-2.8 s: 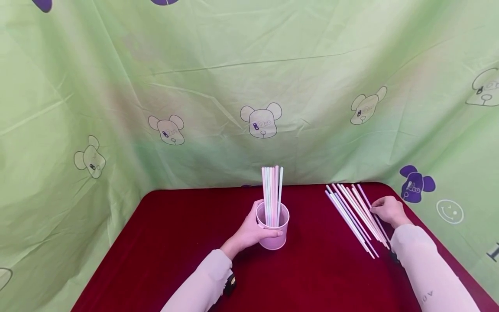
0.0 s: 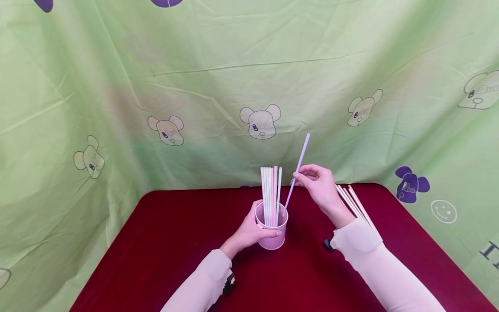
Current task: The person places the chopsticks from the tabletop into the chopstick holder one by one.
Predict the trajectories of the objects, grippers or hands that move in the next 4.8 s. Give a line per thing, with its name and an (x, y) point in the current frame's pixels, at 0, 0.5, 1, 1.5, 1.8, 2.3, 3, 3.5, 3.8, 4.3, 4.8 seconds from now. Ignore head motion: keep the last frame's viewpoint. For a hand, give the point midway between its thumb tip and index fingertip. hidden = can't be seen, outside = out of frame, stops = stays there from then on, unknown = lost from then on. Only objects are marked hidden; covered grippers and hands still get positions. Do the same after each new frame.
lavender chopstick: (296, 173) (285, 190) (282, 194) (279, 197) stops
right hand: (301, 174) (289, 193) (286, 199) (284, 204) (286, 202) (313, 185) (356, 188) (371, 204) (372, 208) (376, 210) (383, 212)

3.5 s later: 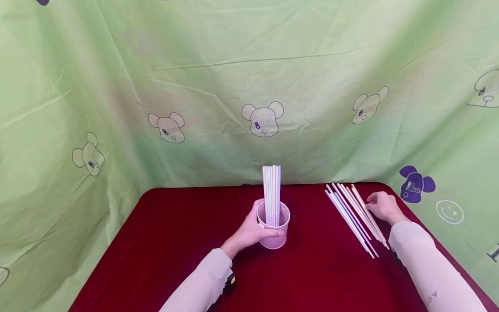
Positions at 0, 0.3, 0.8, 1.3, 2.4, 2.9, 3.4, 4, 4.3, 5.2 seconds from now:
peach chopstick: (370, 213) (370, 214) (373, 214) (379, 215) (354, 183) (326, 168) (294, 176) (286, 189) (284, 192) (281, 196)
right hand: (375, 204) (376, 208) (380, 210) (387, 213) (360, 179) (331, 165) (299, 174) (290, 187) (288, 192) (286, 198)

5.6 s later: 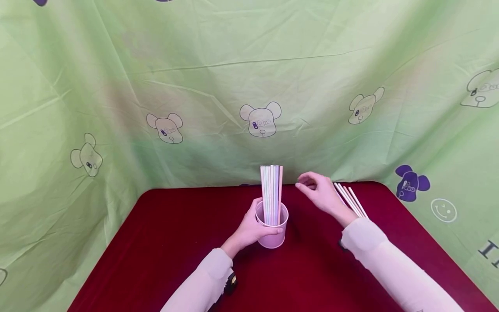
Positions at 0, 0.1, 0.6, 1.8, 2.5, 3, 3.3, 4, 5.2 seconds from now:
pale yellow chopstick: (366, 217) (366, 217) (366, 217) hidden (365, 198) (336, 174) (322, 168) (294, 176) (280, 195)
right hand: (304, 184) (316, 180) (357, 191) unknown

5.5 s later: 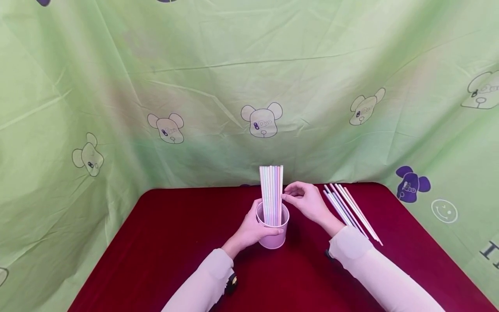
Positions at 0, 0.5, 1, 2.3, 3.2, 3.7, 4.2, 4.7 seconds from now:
peach chopstick: (363, 217) hidden hidden (364, 216) (374, 219) (373, 206) (354, 188) (337, 176)
right hand: (290, 194) (323, 182) (346, 187) (368, 207) (380, 213) (380, 199) (362, 180) (345, 170)

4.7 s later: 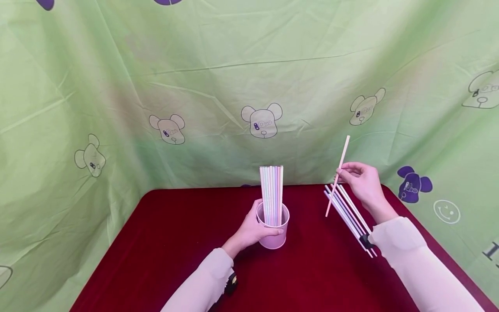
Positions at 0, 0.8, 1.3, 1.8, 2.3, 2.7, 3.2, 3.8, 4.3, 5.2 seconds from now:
peach chopstick: (337, 176) (302, 172) (285, 188) (282, 193) stops
right hand: (345, 170) (310, 166) (290, 185) (287, 194) (287, 199) (287, 200) (288, 200) (317, 183) (346, 186) (364, 205)

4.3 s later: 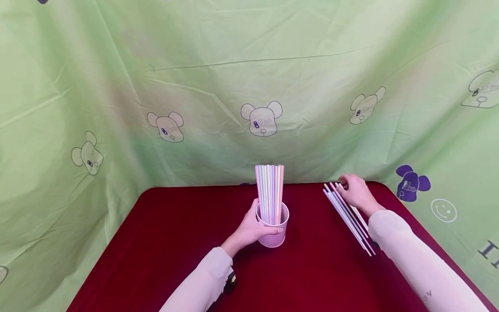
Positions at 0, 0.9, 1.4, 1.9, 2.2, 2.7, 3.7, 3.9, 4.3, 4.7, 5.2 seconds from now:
pale green chopstick: (357, 211) (358, 211) (365, 213) (372, 216) (371, 202) (349, 182) (303, 174) (294, 182) (287, 190) (285, 192) (284, 194)
right hand: (345, 185) (363, 204) unknown

